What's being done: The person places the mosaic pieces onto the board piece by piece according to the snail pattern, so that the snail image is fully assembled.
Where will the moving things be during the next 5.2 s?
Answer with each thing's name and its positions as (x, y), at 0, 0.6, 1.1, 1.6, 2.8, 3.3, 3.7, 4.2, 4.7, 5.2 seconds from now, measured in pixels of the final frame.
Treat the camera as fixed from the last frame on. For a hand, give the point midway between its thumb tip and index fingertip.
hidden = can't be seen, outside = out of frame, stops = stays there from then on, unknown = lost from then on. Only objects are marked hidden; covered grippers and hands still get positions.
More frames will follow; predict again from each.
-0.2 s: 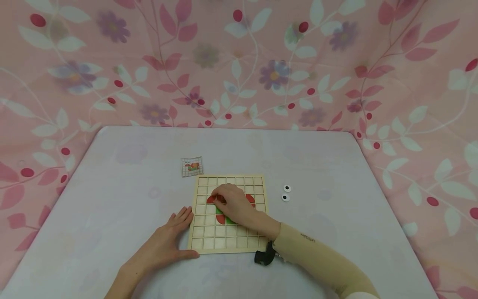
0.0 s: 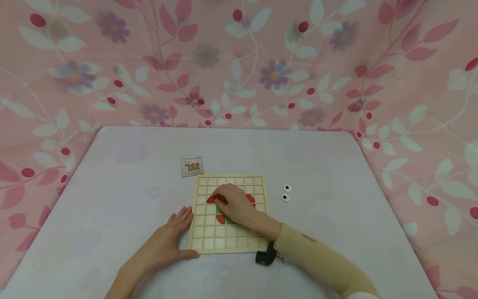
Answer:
white googly eye piece: (285, 198) (285, 198) (285, 198) (283, 198) (235, 200) (224, 198) (223, 189) stops
right hand: (211, 200) (238, 199) (276, 196) (279, 199) (229, 202) (218, 200) (216, 190) (215, 190) (216, 189) (252, 187)

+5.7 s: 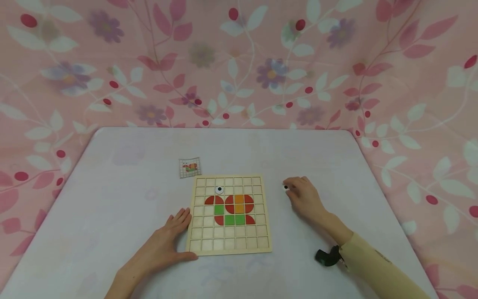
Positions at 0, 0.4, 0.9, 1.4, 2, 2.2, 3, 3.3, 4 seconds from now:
white googly eye piece: (286, 187) (286, 188) (265, 184) (228, 189) (213, 189) stops
right hand: (284, 188) (284, 190) (262, 186) (223, 191) (206, 190) (205, 190) (209, 192) (223, 192) (280, 186)

